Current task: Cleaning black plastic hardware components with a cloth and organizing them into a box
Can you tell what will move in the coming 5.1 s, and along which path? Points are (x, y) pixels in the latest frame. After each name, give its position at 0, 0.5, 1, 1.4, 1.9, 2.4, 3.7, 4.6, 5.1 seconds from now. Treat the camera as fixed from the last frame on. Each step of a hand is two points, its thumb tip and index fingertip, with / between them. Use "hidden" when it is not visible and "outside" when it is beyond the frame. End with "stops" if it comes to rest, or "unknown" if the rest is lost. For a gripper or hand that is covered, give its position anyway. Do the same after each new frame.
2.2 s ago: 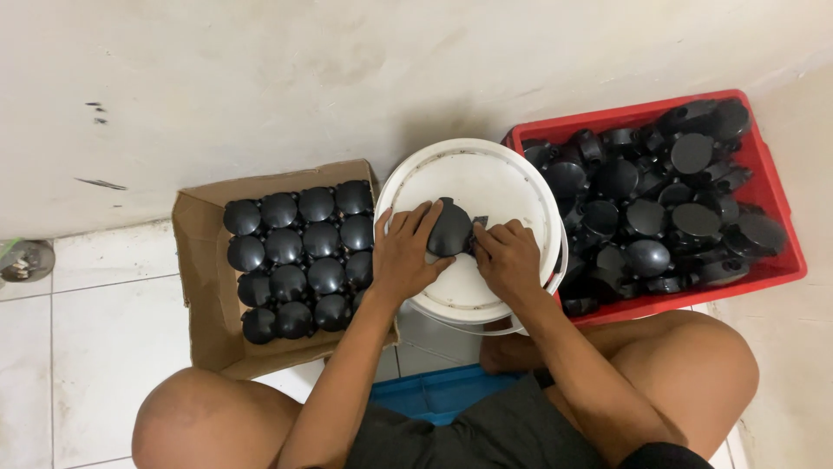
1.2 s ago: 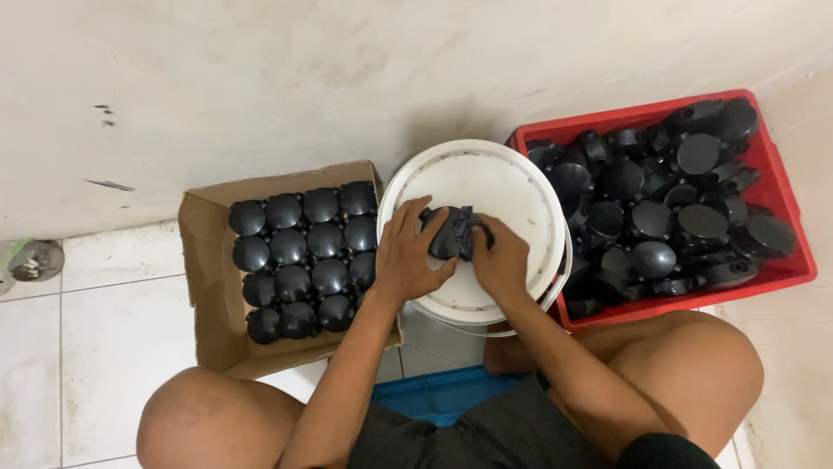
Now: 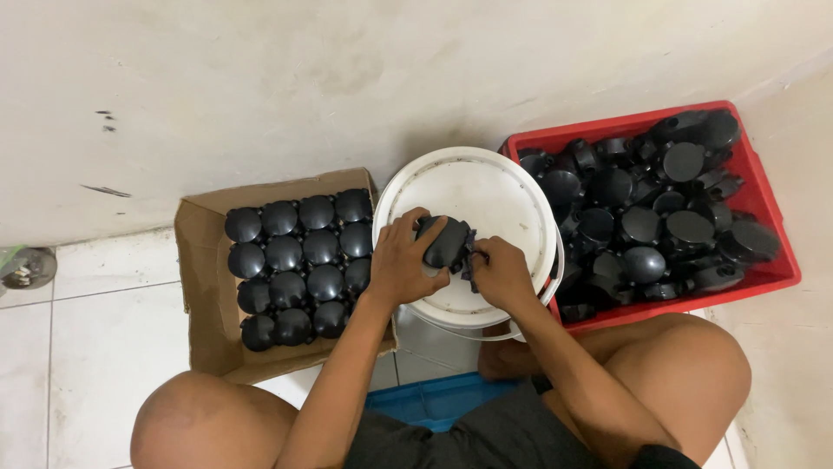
dark blue patterned cloth: (470, 258) (468, 237) (470, 243) (466, 238) (473, 248) (475, 270) (467, 235) (469, 245) (473, 254)
right hand: (480, 253)/(470, 249) (485, 243)/(466, 221) (483, 254)/(469, 229) (478, 238)/(458, 215) (484, 242)/(471, 226) (460, 253)/(456, 248) (472, 222)/(461, 213) (478, 233)/(465, 225) (480, 243)/(468, 234)

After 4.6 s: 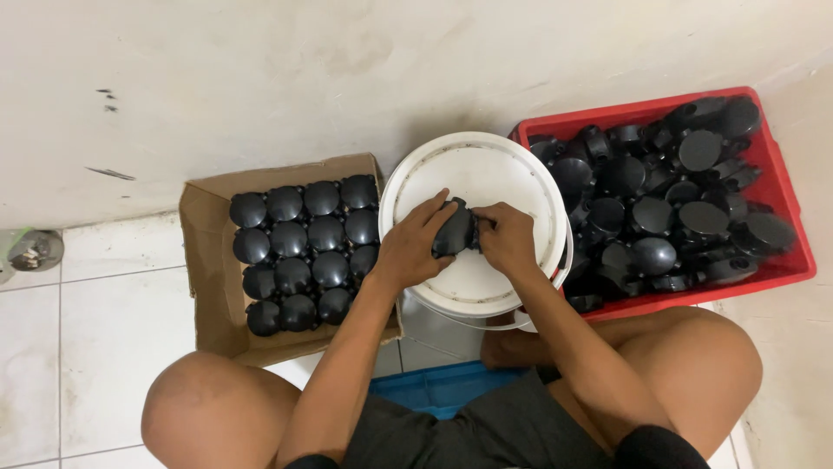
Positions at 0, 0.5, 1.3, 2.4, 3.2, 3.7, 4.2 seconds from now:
dark blue patterned cloth: (476, 231) (481, 240) (473, 234) hidden hidden (462, 221) (517, 207)
left hand: (451, 257)/(456, 205) (452, 257)/(458, 204) (454, 257)/(459, 204) (448, 245)/(435, 183) (452, 247)/(429, 182) (457, 253)/(452, 205) (439, 248)/(460, 212)
right hand: (487, 218)/(473, 210) (488, 228)/(475, 220) (472, 230)/(464, 223) (450, 269)/(448, 238) (446, 237)/(442, 210) (463, 235)/(462, 208) (522, 207)/(529, 203)

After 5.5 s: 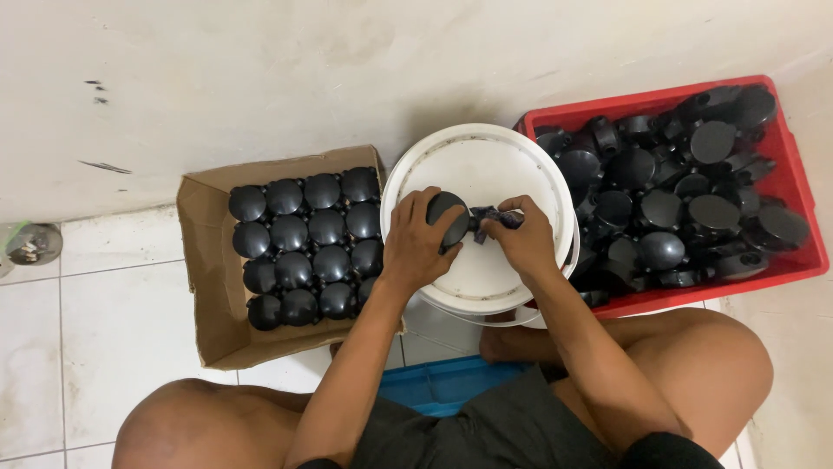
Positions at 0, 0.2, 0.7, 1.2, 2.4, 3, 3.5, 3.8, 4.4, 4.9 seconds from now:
round black plastic housing: (446, 218) (447, 213) (474, 221) (461, 232) (445, 214) (464, 219) (462, 218) (470, 220) (470, 220) (464, 223)
dark blue patterned cloth: (492, 220) (505, 201) (501, 179) (481, 206) (475, 240) (477, 197) (488, 206) (478, 219) (482, 229) (475, 211)
left hand: (459, 245)/(459, 209) (462, 229)/(455, 196) (456, 213)/(461, 191) (477, 236)/(461, 195) (447, 209)/(425, 184) (472, 253)/(464, 176) (461, 246)/(456, 180) (468, 248)/(454, 182) stops
right hand: (485, 223)/(499, 209) (513, 204)/(520, 205) (508, 201)/(509, 209) (489, 229)/(489, 240) (489, 231)/(486, 239) (481, 232)/(481, 234) (474, 242)/(473, 237) (466, 261)/(473, 268) (467, 268)/(474, 276) (459, 254)/(467, 261)

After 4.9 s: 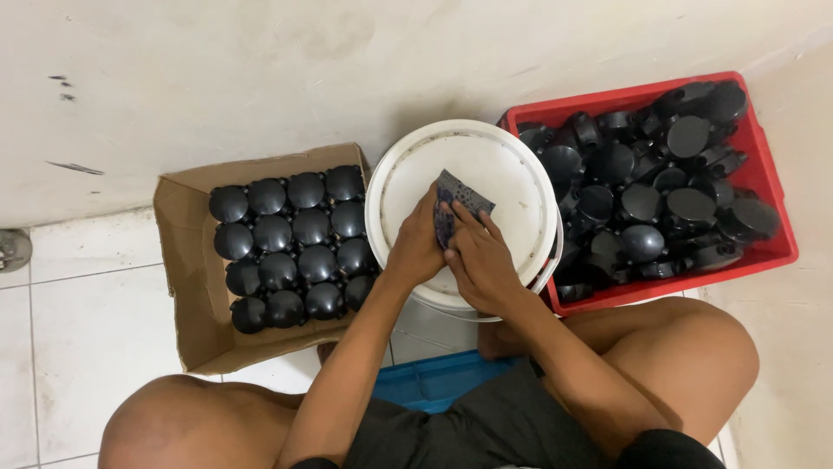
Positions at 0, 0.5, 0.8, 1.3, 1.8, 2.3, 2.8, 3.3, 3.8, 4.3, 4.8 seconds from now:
round black plastic housing: (448, 218) (458, 214) (451, 209) (446, 208) (444, 207) (445, 205) (446, 203) (336, 155) (220, 235) (257, 285) (262, 281)
dark blue patterned cloth: (458, 205) (500, 199) (499, 200) (499, 200) (499, 200) (498, 194) (494, 220) stops
left hand: (456, 240)/(439, 179) (468, 245)/(436, 176) (472, 236)/(427, 171) (435, 207)/(418, 181) (424, 206)/(419, 186) (437, 237)/(412, 183) (429, 238)/(414, 197) (280, 205)/(257, 159) (158, 281)/(135, 250) (205, 307)/(196, 300) (212, 296)/(213, 291)
right hand: (443, 248)/(452, 255) (498, 233)/(506, 224) (466, 237)/(469, 214) (461, 219)/(468, 210) (460, 221)/(472, 212) (476, 200)/(487, 185) (469, 202)/(477, 193) (346, 173)/(354, 165) (211, 249)/(219, 235) (246, 284)/(247, 272) (239, 280)/(239, 265)

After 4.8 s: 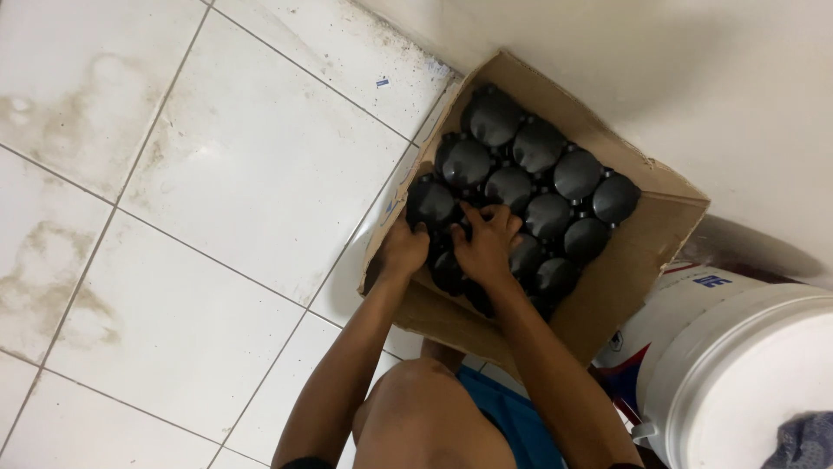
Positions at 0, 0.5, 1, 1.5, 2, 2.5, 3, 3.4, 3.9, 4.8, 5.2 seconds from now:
round black plastic housing: (807, 429) (807, 429) (807, 429) (807, 429) (807, 429) (807, 429) (807, 429) (803, 432) (766, 411) outside outside
left hand: (419, 218)/(412, 203) (424, 217)/(415, 208) (425, 219)/(413, 200) (445, 234)/(426, 197) (690, 299)/(680, 221) outside outside outside/(813, 430) (799, 453)/(794, 419) outside outside
right hand: (457, 225)/(463, 204) (460, 224)/(468, 210) (457, 228)/(467, 209) (494, 235)/(502, 218) (730, 357)/(747, 324) outside outside outside/(809, 456) (743, 439)/(772, 429) outside outside

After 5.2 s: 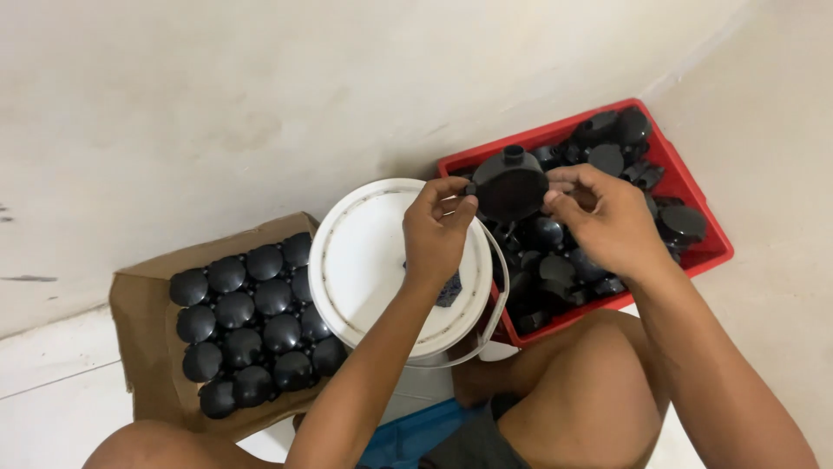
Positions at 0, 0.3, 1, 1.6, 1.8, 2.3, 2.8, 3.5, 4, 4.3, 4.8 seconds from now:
dark blue patterned cloth: (445, 287) (445, 287) (430, 248) (387, 260) (388, 263) (394, 258) (398, 268) (398, 255) (405, 268) (395, 244) (397, 255)
round black plastic housing: (509, 185) (419, 211) (379, 262) (379, 264) (376, 269) (380, 265) stops
left hand: (468, 201)/(463, 183) (391, 225)/(381, 216) (371, 292)/(355, 241) (387, 294)/(358, 240) (387, 299)/(352, 232) (387, 304)/(359, 228) (385, 301)/(352, 226) stops
right hand: (553, 191)/(544, 175) (450, 215)/(456, 201) (425, 276)/(427, 260) (399, 288)/(402, 285) (388, 300)/(384, 268) (392, 306)/(392, 264) (392, 319)/(390, 279) (390, 291)/(396, 251) (388, 315)/(394, 276) (365, 290)/(368, 250) (383, 284)/(392, 246)

